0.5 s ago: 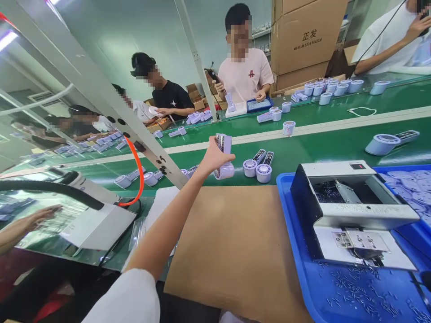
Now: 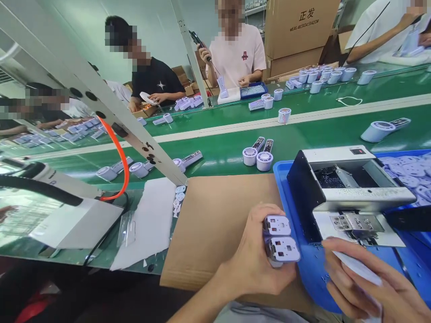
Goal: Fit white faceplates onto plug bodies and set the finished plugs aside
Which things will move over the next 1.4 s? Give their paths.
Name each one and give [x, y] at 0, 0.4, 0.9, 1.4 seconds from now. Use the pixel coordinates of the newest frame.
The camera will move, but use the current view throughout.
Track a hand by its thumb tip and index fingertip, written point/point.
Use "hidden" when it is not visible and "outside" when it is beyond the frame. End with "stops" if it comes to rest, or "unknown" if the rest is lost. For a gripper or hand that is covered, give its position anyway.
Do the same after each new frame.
pair of white plug bodies: [279, 239] [283, 241] [289, 244] [289, 242]
white faceplate: hidden [311, 230] [285, 227] [287, 226]
white faceplate: hidden [333, 232] [312, 229] [319, 245]
left hand: [290, 264]/[282, 218] [298, 268]/[280, 219] [312, 274]/[276, 219] [316, 278]/[281, 231]

